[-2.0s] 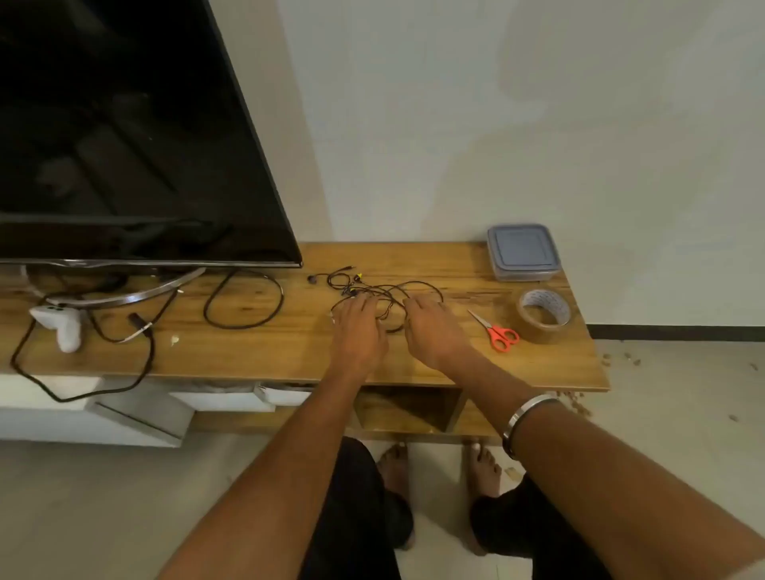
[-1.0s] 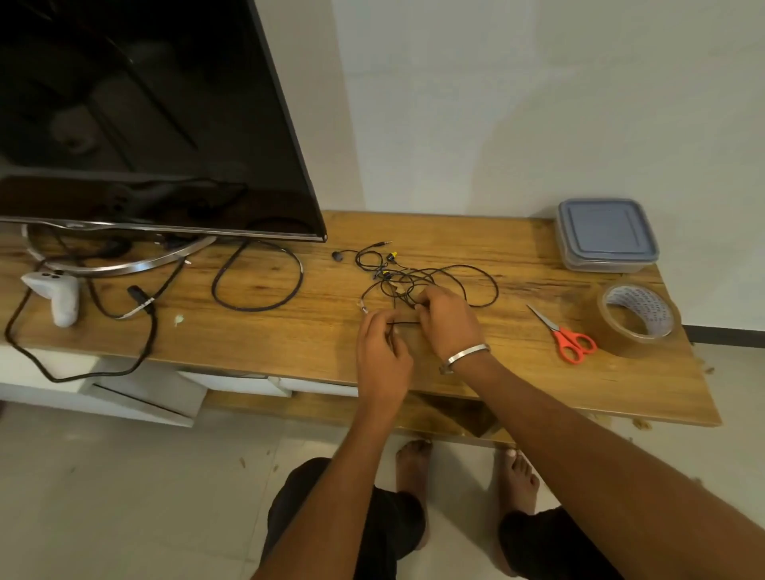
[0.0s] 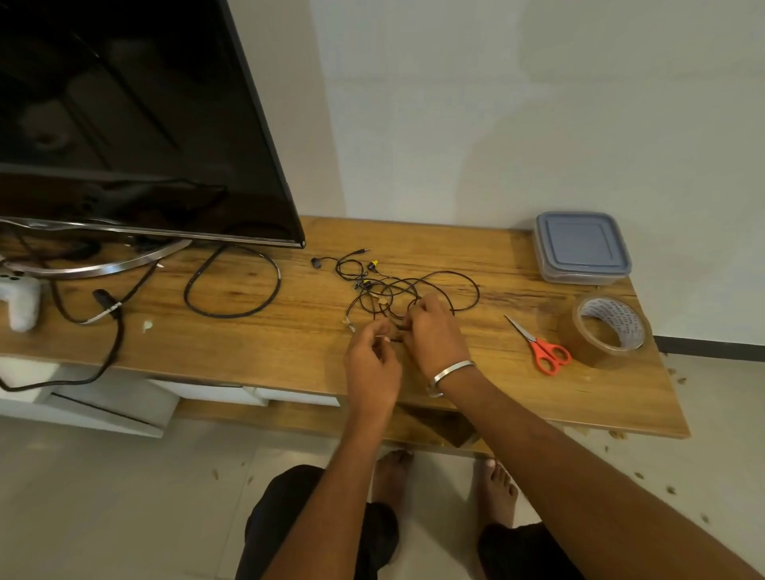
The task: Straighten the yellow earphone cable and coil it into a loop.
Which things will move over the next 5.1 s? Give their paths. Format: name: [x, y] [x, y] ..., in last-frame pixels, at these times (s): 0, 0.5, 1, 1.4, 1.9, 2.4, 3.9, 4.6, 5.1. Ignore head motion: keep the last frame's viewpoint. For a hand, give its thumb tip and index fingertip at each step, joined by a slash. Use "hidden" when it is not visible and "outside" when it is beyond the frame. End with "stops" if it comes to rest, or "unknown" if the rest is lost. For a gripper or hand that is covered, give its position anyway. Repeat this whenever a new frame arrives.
yellow-tipped earphones: [404, 299] [405, 298] [401, 295] [412, 294] [413, 297] [417, 295] [441, 287] [455, 281] [446, 283]
left hand: [384, 339]/[386, 317] [395, 316]/[408, 305] [388, 290]/[361, 257] [407, 297]/[419, 291] [393, 299]/[397, 276] [394, 272]/[407, 276] [434, 285]/[435, 294] [434, 274]/[434, 284] [441, 278]/[440, 290]
right hand: [408, 329]/[410, 322] [408, 314]/[410, 308] [406, 310]/[403, 307] [419, 295]/[414, 301] [431, 293]/[430, 303] [446, 288]/[443, 297] [474, 280]/[467, 287] [495, 272]/[485, 269] [470, 273]/[452, 271]

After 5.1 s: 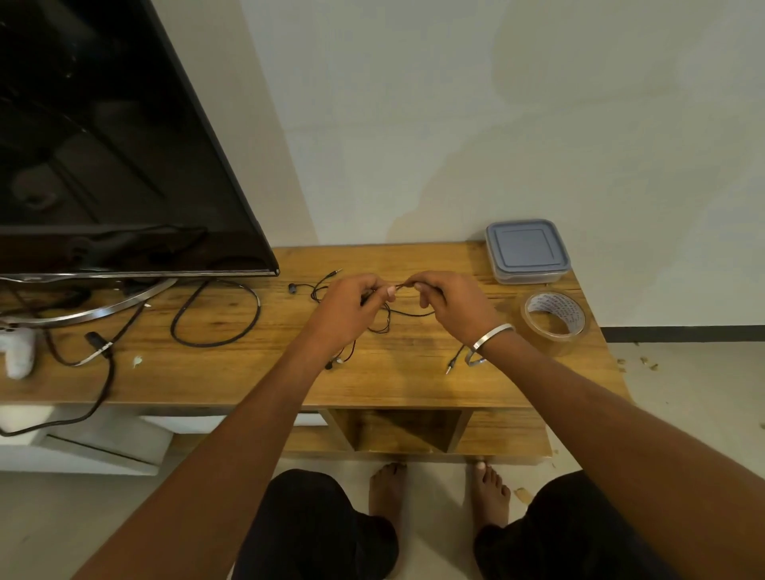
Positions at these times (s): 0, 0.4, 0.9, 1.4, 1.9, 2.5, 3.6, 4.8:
yellow-tipped earphones: [404, 293] [409, 285] [408, 284] [410, 284] [399, 285] [402, 290] [407, 292] [408, 313]
left hand: [394, 288]/[395, 298] [392, 281]/[394, 292] [383, 283]/[387, 294] [379, 284]/[377, 294] [387, 294]/[386, 300] [387, 314]/[379, 278] [379, 281]/[390, 282] [402, 283]/[399, 297]
right hand: [419, 281]/[405, 281] [429, 297]/[421, 279] [436, 276]/[422, 269] [454, 290]/[441, 274] [420, 274]/[410, 277] [428, 279]/[414, 282] [435, 307]/[429, 286] [411, 283]/[400, 277]

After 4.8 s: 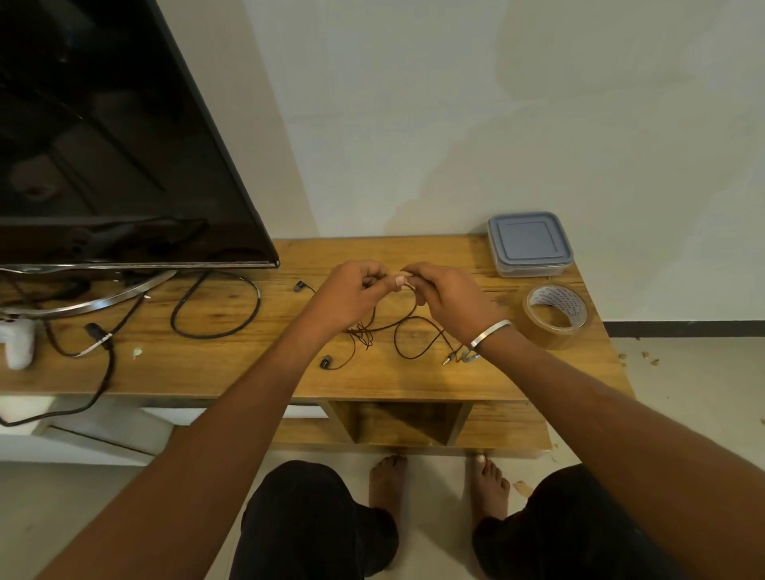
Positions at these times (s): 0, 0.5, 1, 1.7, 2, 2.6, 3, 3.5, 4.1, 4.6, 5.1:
yellow-tipped earphones: [409, 305] [409, 257] [417, 280] [416, 277] [421, 271] [404, 272] [415, 279] [415, 303] [398, 297] [384, 318] [387, 312]
left hand: [403, 275]/[400, 289] [384, 271]/[384, 272] [388, 275]/[391, 281] [389, 285]/[392, 298] [378, 274]/[384, 286] [389, 273]/[393, 285] [394, 288]/[398, 306] [410, 313]/[411, 336] [373, 249]/[389, 261] [375, 263]/[391, 272] [388, 290]/[401, 297]
right hand: [413, 275]/[401, 269] [454, 251]/[443, 248] [454, 292]/[455, 255] [448, 266]/[437, 269] [468, 264]/[457, 268] [421, 261]/[413, 269] [442, 259]/[436, 266] [440, 271]/[435, 279] [401, 325]/[402, 333] [400, 354]/[393, 348] [401, 349]/[395, 348]

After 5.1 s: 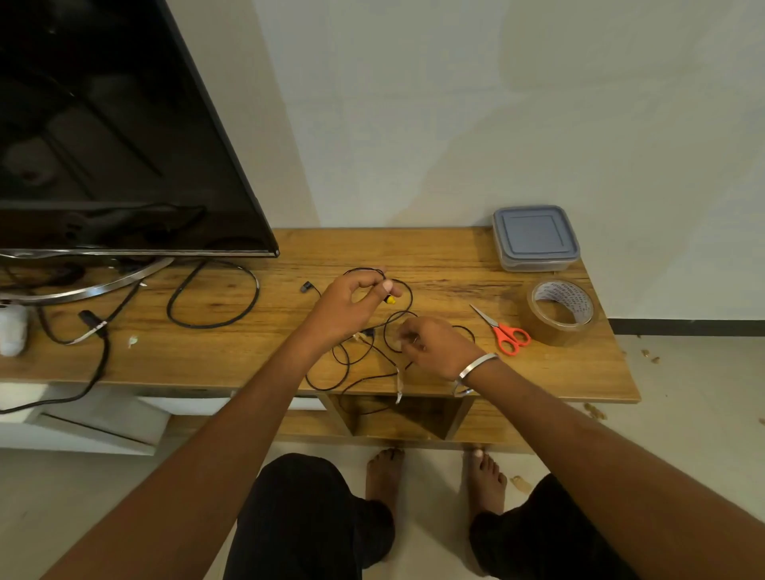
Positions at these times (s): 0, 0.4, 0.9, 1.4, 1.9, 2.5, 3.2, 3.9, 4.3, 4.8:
yellow-tipped earphones: [390, 305] [383, 309] [385, 311] [396, 315] [396, 318] [386, 294] [379, 315] [399, 324] [394, 326] [380, 284]
left hand: [391, 282]/[404, 290] [392, 276]/[405, 285] [383, 290]/[393, 300] [395, 315]/[400, 327] [398, 313]/[395, 334] [378, 257]/[394, 271] [377, 293]/[386, 306] [398, 325]/[400, 347] [401, 297]/[396, 319] [369, 247]/[377, 265]
right hand: [403, 343]/[397, 342] [375, 349]/[378, 343] [394, 317]/[390, 324] [404, 300]/[404, 301] [405, 298]/[405, 298] [400, 330]/[397, 335] [399, 321]/[393, 337] [410, 297]/[407, 305] [414, 301]/[411, 305] [395, 331]/[384, 340]

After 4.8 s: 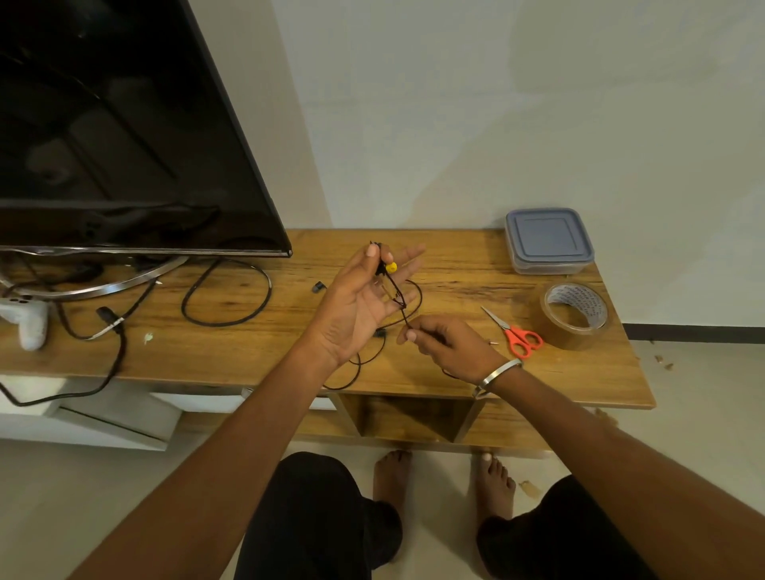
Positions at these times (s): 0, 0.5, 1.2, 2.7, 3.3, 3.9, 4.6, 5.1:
yellow-tipped earphones: [393, 285] [392, 315] [405, 330] [388, 313] [397, 332] [391, 358] [387, 345] [408, 330]
left hand: [384, 248]/[392, 266] [399, 290]/[403, 308] [409, 319]/[403, 340] [394, 284]/[402, 306] [400, 328]/[393, 353] [397, 320]/[383, 340] [382, 306]/[375, 326] [396, 289]/[400, 313]
right hand: [407, 332]/[397, 341] [412, 320]/[401, 330] [436, 287]/[429, 301] [401, 333]/[393, 343] [411, 329]/[405, 327] [407, 330]/[394, 321] [399, 339]/[389, 321] [416, 308]/[411, 298]

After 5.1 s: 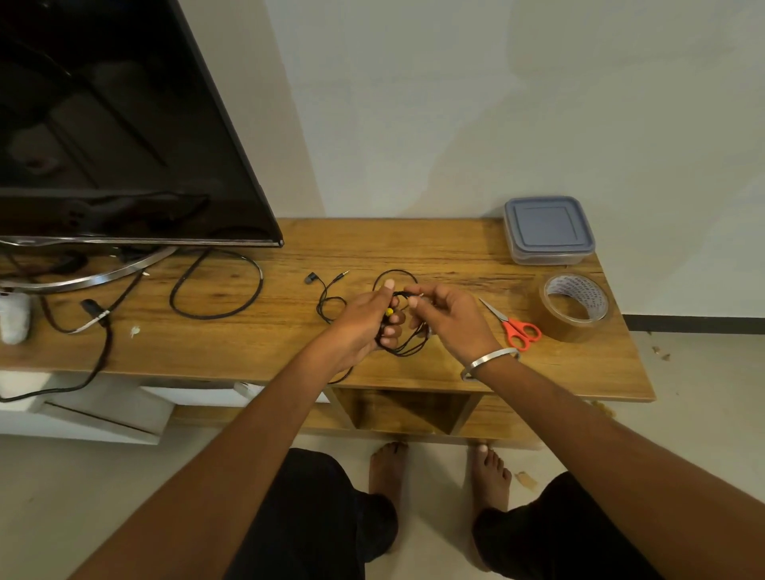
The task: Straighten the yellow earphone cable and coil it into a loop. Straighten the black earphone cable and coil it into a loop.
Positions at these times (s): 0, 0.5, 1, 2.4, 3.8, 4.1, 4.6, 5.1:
yellow-tipped earphones: [403, 323] [444, 278] [455, 254] stops
black earphones: [332, 306] [332, 306] [332, 306] [332, 306] [329, 321] [341, 319] [358, 323] [364, 325]
left hand: [391, 280]/[395, 305] [434, 255]/[442, 270] [447, 237]/[445, 239] [351, 293]/[353, 281] [319, 283]/[323, 281] [335, 286]/[345, 278] [347, 292]/[368, 257] [367, 294]/[383, 256]
right hand: [412, 300]/[406, 289] [452, 251]/[445, 253] [466, 232]/[464, 238] [409, 294]/[405, 276] [345, 258]/[338, 258] [365, 262]/[357, 260] [382, 281]/[376, 280] [372, 273]/[361, 281]

